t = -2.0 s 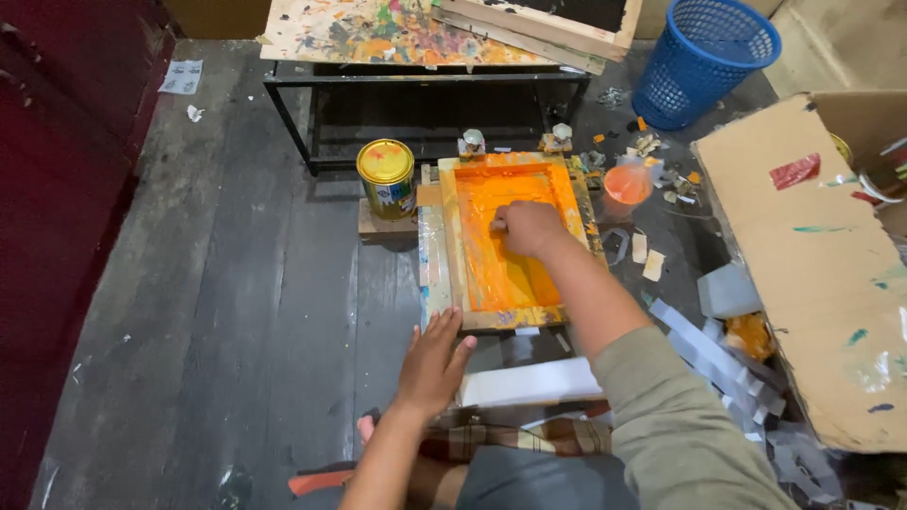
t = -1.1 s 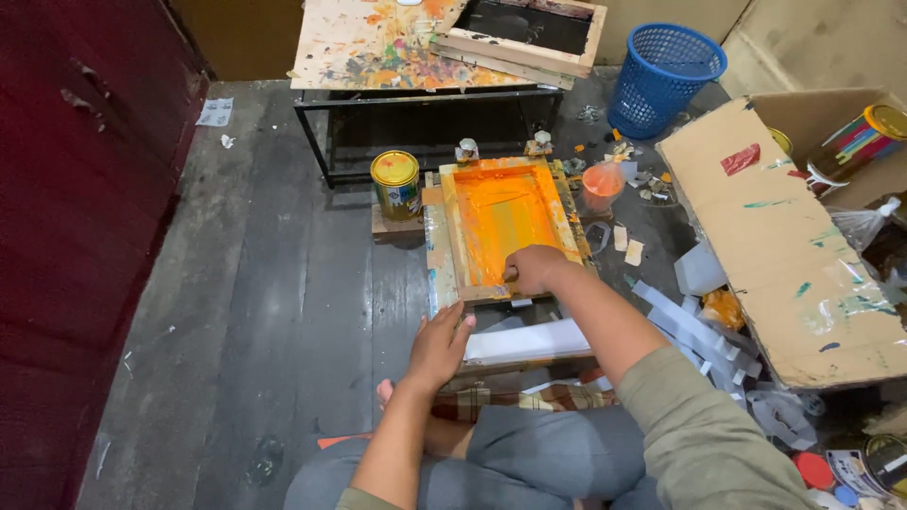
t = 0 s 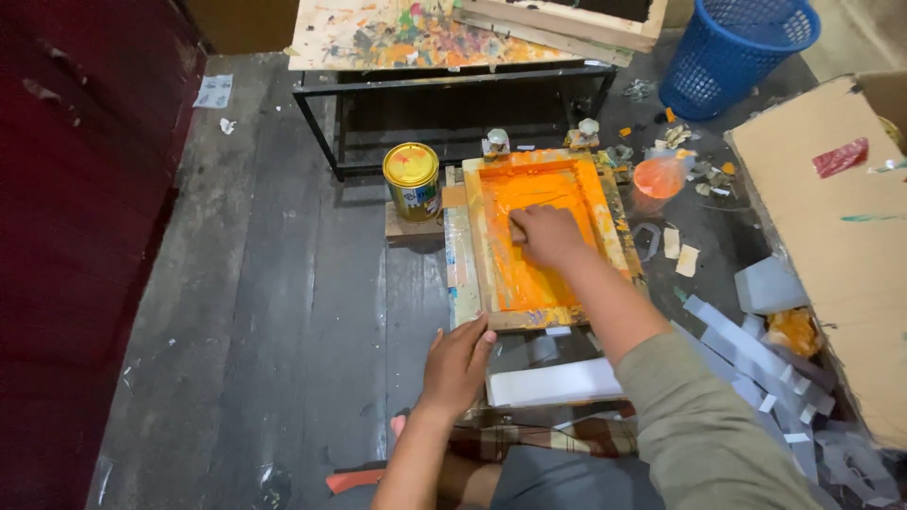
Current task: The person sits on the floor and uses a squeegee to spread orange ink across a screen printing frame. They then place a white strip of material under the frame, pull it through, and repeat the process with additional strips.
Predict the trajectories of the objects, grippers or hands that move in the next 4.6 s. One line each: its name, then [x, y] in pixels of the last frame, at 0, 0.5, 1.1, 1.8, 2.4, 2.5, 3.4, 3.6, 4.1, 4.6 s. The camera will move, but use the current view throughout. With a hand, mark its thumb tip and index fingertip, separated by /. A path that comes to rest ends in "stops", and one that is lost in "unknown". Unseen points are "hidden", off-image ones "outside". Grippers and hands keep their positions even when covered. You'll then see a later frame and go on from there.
wooden squeegee: [524, 232] [551, 303] [549, 306] [546, 268] [539, 255] [544, 272] [529, 230] [531, 247] [553, 307] [535, 230]
left hand: [492, 330]/[485, 314] [493, 347]/[485, 326] [508, 360]/[484, 329] [487, 340]/[483, 326] [476, 328]/[482, 327] [476, 329]/[482, 326] [474, 325]/[484, 325] [472, 325]/[483, 326] [479, 337]/[484, 330] [482, 327]/[485, 317]
right hand: [531, 244]/[512, 219] [557, 314]/[539, 305] [556, 325]/[538, 292] [541, 276]/[548, 276] [542, 279]/[533, 246] [548, 294]/[537, 260] [529, 249]/[526, 231] [531, 260]/[525, 249] [557, 313]/[552, 318] [536, 246]/[529, 234]

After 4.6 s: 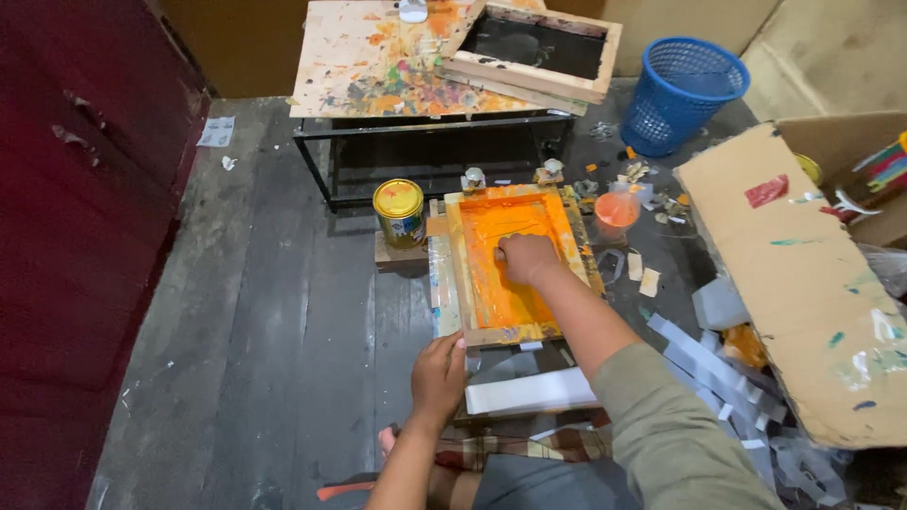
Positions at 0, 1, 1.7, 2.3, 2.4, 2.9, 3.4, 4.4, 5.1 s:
wooden squeegee: [509, 255] [522, 307] [515, 291] [518, 277] [513, 257] [513, 274] [528, 312] [520, 307] [503, 253]
right hand: [509, 269]/[504, 259] [523, 309]/[514, 307] [520, 310]/[505, 282] [520, 282]/[510, 280] [517, 265]/[505, 258] [517, 290]/[503, 263] [537, 317]/[516, 309] [526, 321]/[516, 305] [511, 264]/[502, 255]

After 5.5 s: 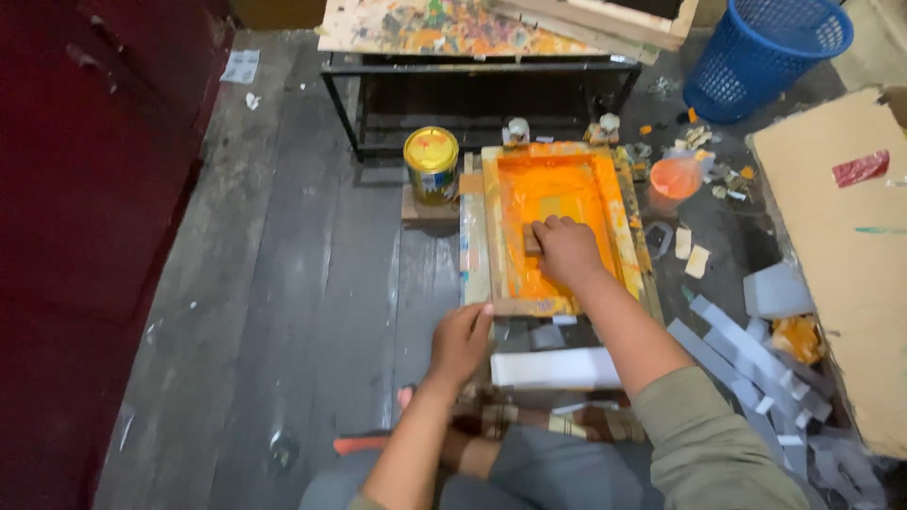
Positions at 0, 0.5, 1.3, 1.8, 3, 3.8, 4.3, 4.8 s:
wooden squeegee: [540, 239] [553, 298] [544, 235] [558, 295] [566, 295] [547, 226] [561, 296] [555, 226]
left hand: [490, 309]/[496, 310] [497, 324]/[492, 311] [497, 311]/[493, 298] [502, 334]/[493, 315] [502, 337]/[495, 316] [509, 317]/[495, 292] [509, 342]/[497, 319] [509, 320]/[495, 298]
right hand: [544, 265]/[537, 228] [567, 314]/[546, 287] [552, 254]/[541, 224] [568, 311]/[555, 289] [576, 310]/[556, 283] [550, 245]/[543, 213] [571, 312]/[555, 285] [562, 235]/[556, 231]

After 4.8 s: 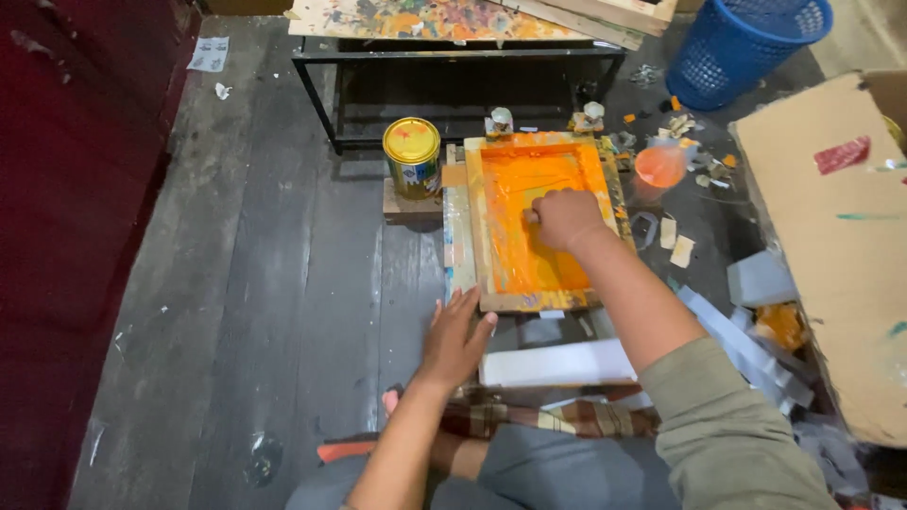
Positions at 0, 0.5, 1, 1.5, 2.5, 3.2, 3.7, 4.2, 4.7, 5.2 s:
wooden squeegee: [540, 217] [544, 274] [546, 270] [536, 234] [539, 218] [549, 289] [537, 213] [540, 253] [546, 288] [533, 225]
left hand: [495, 313]/[480, 290] [497, 328]/[481, 303] [499, 328]/[480, 301] [501, 314]/[480, 286] [501, 316]/[481, 288] [499, 346]/[480, 315] [496, 318]/[481, 290] [500, 327]/[480, 298] [498, 342]/[481, 314] [498, 314]/[482, 286]
right hand: [547, 225]/[541, 221] [551, 292]/[540, 277] [554, 277]/[547, 271] [538, 259]/[532, 224] [541, 224]/[537, 218] [556, 303]/[536, 275] [544, 222]/[535, 215] [544, 272]/[537, 260] [547, 289]/[531, 278] [528, 231]/[524, 218]

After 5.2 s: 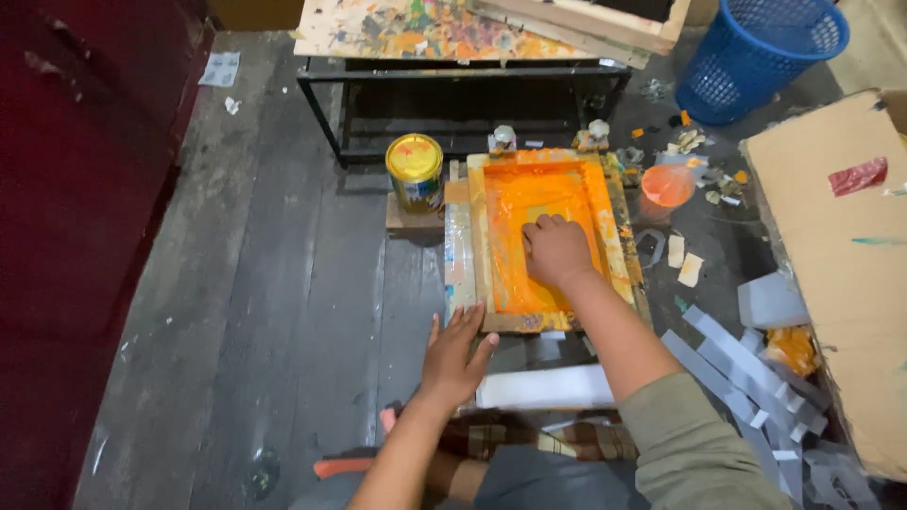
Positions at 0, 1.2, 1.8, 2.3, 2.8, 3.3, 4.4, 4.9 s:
wooden squeegee: [536, 242] [544, 248] [555, 318] [612, 312] [598, 316] [598, 309] [638, 271] [636, 273]
orange-inked screen printing frame: [543, 238] [543, 238] [543, 238] [543, 238] [543, 238] [548, 240] [566, 224] [566, 225]
left hand: [496, 334]/[482, 305] [496, 333]/[482, 310] [497, 366]/[482, 337] [494, 353]/[481, 328] [503, 367]/[483, 331] [500, 365]/[482, 326] [561, 348]/[559, 318] [538, 343]/[532, 345]
right hand: [530, 248]/[527, 234] [538, 253]/[538, 238] [557, 326]/[543, 308] [619, 332]/[595, 294] [584, 340]/[572, 305] [582, 327]/[575, 293] [592, 299]/[602, 277] [590, 299]/[603, 276]

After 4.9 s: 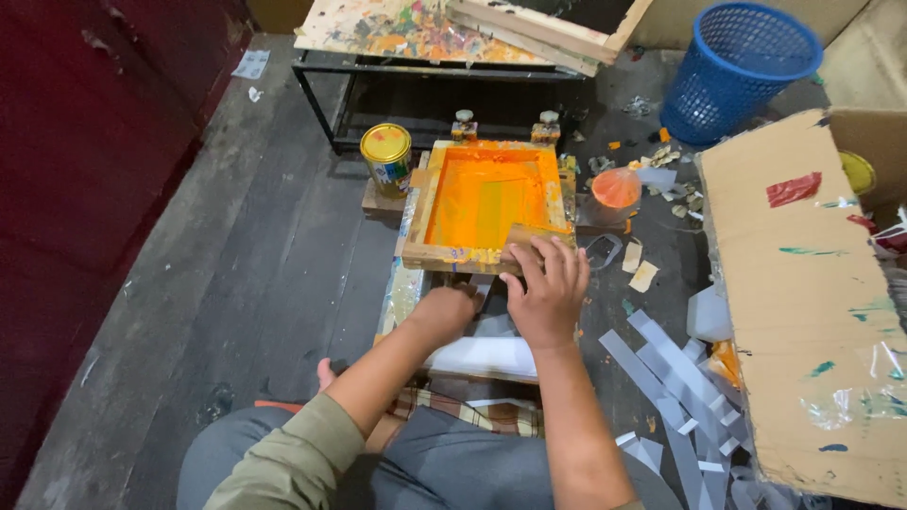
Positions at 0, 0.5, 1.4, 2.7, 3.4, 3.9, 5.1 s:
wooden squeegee: [534, 246] [535, 254] [517, 287] stops
orange-inked screen printing frame: [490, 205] [490, 208] [481, 233] [470, 221] stops
translucent white strip: [480, 288] [472, 294] [481, 334] [475, 348] [453, 332] [419, 310] [371, 332]
left hand: [463, 315]/[458, 317] [449, 325]/[455, 316] [379, 357]/[390, 353] [418, 344]/[415, 348] [384, 317]/[381, 324] [355, 298]/[354, 308] [412, 344]/[427, 318]
right hand: [505, 274]/[513, 251] [507, 278]/[517, 253] [463, 329]/[476, 271] [430, 335]/[422, 321] [449, 322]/[442, 308] [474, 311]/[470, 296] [438, 333]/[426, 316]

